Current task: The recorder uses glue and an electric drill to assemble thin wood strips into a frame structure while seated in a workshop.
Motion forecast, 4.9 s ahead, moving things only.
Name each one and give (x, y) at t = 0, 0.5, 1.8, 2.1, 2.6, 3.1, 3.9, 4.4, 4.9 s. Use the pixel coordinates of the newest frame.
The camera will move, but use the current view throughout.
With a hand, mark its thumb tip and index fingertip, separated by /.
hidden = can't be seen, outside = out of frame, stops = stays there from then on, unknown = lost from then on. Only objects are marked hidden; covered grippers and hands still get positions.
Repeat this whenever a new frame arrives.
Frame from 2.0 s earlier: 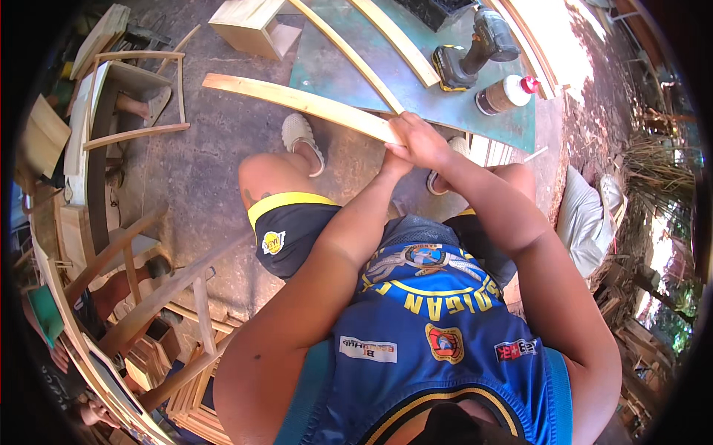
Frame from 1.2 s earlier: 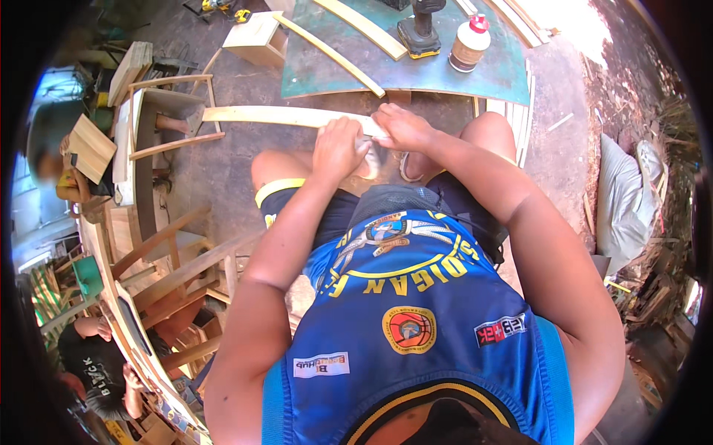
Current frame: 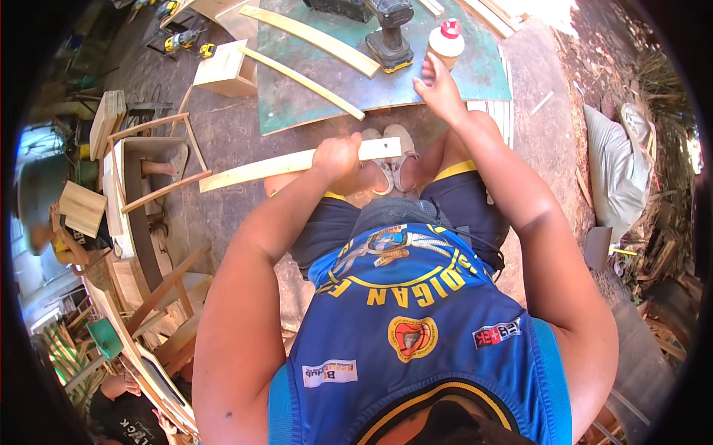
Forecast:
black and yellow cordless drill: (390, 33) (392, 32) (436, 132) (428, 128) (409, 122) (405, 122) (398, 119) (394, 118) (395, 128)
right hand: (408, 77)/(423, 54) (374, 20)/(382, 12) (438, 147)/(431, 128) (438, 137)/(424, 121) (421, 135)/(425, 128) (412, 133)/(427, 125) (408, 133)/(428, 130) (407, 134)/(424, 129) (411, 139)/(427, 135)

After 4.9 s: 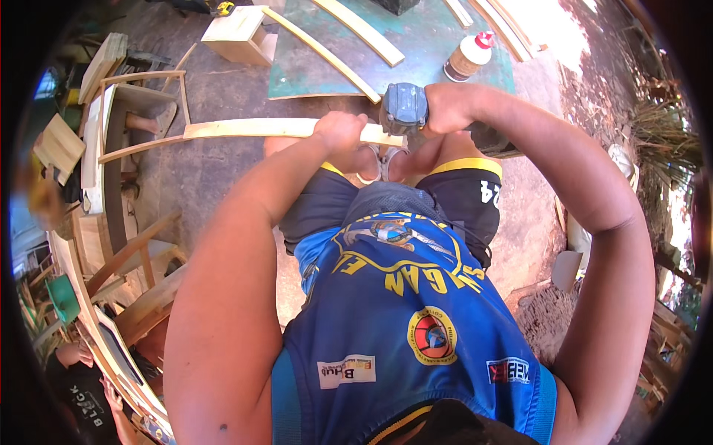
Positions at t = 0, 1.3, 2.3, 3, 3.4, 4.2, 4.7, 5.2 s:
L-shaped wooden frame piece of joined strips: (292, 127) (296, 138) (127, 137) (222, 113) (289, 85) (279, 114) (268, 123) (268, 133)
black and yellow cordless drill: (426, 111) (425, 30) (423, 13) (429, 27) stops
left hand: (361, 151)/(354, 127) (294, 148)/(289, 136) (123, 234)/(121, 242) (294, 163)/(257, 161) (342, 136)/(331, 123) (297, 105)/(308, 112) (288, 118)/(302, 123) (290, 122)/(306, 127)
right hand: (430, 128)/(445, 127) (400, 28)/(412, 22) (403, 12)/(417, 9) (345, 141)/(343, 94) (314, 154)/(312, 107) (375, 167)/(348, 130) (372, 172)/(343, 131) (369, 180)/(343, 135)

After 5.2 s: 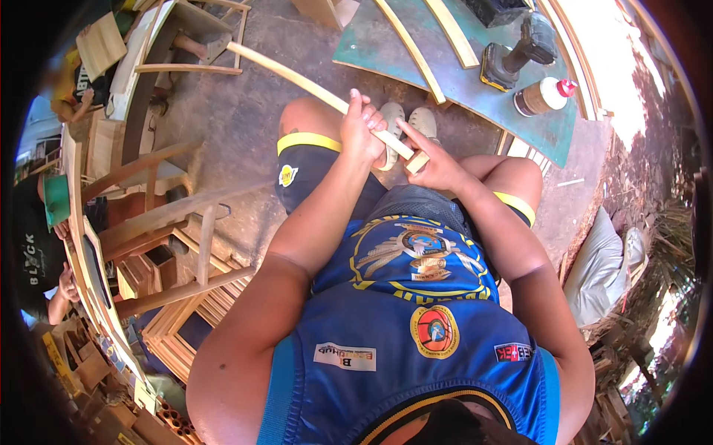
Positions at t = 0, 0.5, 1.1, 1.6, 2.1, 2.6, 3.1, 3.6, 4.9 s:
L-shaped wooden frame piece of joined strips: (323, 95) (329, 80) (324, 75) (311, 78) (299, 84) (302, 79) (301, 80) (292, 72) (305, 73)
black and yellow cordless drill: (519, 53) (519, 53) (523, 53) (525, 120) (458, 176) (458, 171) stops
left hand: (349, 91)/(364, 102) (360, 77)/(372, 85) (351, 69)/(362, 75) (331, 67)/(344, 71) (317, 72)/(327, 74) (320, 68)/(331, 70) (319, 68)/(330, 70) (305, 73)/(330, 76) (322, 64)/(327, 77)
right hand: (408, 177)/(398, 123) (427, 159)/(418, 109) (510, 59)/(535, 55) (507, 114)/(509, 101) (447, 186)/(438, 172) (447, 182)/(438, 166) (443, 176)/(436, 164) (449, 169)/(437, 156) (449, 166)/(436, 156)

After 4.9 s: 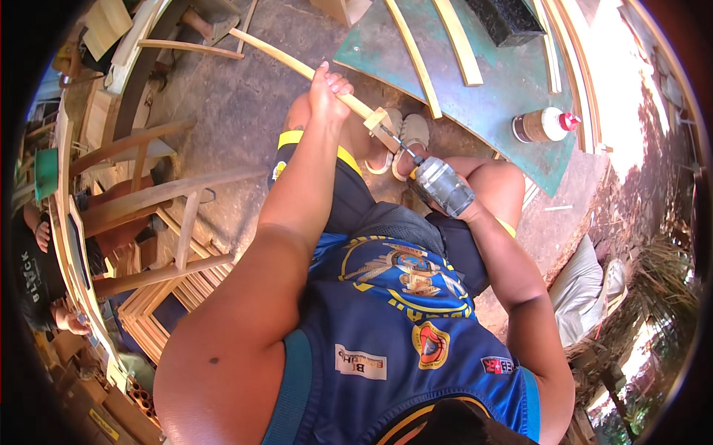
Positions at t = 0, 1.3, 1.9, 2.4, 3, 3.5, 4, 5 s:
L-shaped wooden frame piece of joined strips: (303, 70) (306, 71) (306, 69) (304, 70) (309, 85) (293, 77) (305, 76) (303, 74)
black and yellow cordless drill: (442, 186) (443, 187) (444, 189) (446, 188) (456, 198) stops
left hand: (322, 63)/(325, 77) (329, 64)/(329, 77) (331, 63)/(330, 81) (319, 62)/(334, 79) (341, 81)/(348, 104) (302, 76)/(329, 88) (319, 69)/(333, 87) (327, 68)/(332, 88)
right hand: (436, 182)/(425, 170) (430, 189)/(420, 173) (431, 187)/(422, 172) (437, 183)/(427, 171) (446, 211)/(440, 180) (446, 203)/(443, 177) stops

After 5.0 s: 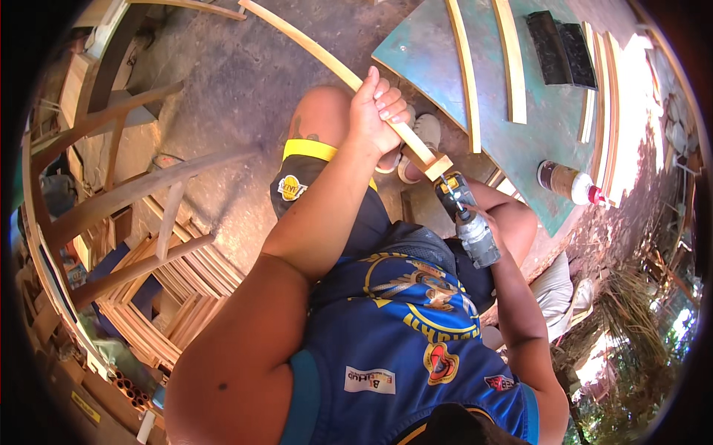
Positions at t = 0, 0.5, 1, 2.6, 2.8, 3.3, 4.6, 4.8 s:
L-shaped wooden frame piece of joined strips: (340, 70) (323, 70) (331, 71) (338, 68) (342, 71) (337, 69) (327, 74) (334, 76)
black and yellow cordless drill: (469, 226) (461, 217) (467, 214) (471, 220) (472, 221) (463, 196) (463, 212) (469, 220)
left hand: (370, 69)/(374, 97) (346, 58)/(345, 84) (364, 65)/(354, 88) (390, 85)/(388, 115) (393, 87)/(390, 117) (387, 81)/(387, 107) (361, 78)/(367, 94) (360, 75)/(370, 103)
right hand: (461, 230)/(461, 208) (452, 212)/(443, 197) (457, 213)/(449, 198) (453, 221)/(451, 206) (453, 224)/(454, 218) (451, 204)/(450, 192) (457, 212)/(449, 198) (456, 215)/(452, 203)

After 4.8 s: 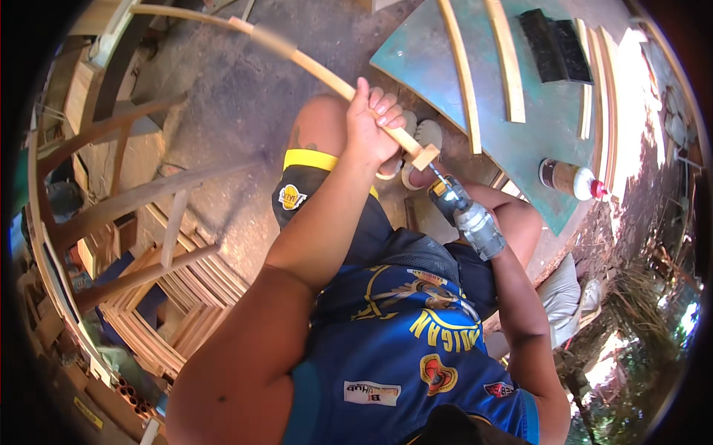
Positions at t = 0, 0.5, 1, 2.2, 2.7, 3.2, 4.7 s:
L-shaped wooden frame piece of joined strips: (334, 81) (332, 81) (319, 86) (326, 83) (359, 99) (348, 216) (484, 91)
black and yellow cordless drill: (472, 222) (473, 223) (465, 219) (503, 230) (570, 167) (570, 154) (569, 168)
left hand: (360, 80)/(370, 107) (361, 79)/(368, 110) (346, 80)/(341, 108) (360, 78)/(355, 104) (421, 122)/(411, 160) (486, 266)/(445, 279) (512, 225)/(497, 199)
right hand: (460, 218)/(455, 206) (464, 226)/(461, 211) (454, 208)/(441, 195) (479, 225)/(484, 205) (560, 148)/(563, 148) (560, 138)/(567, 136) (490, 168)/(473, 168)

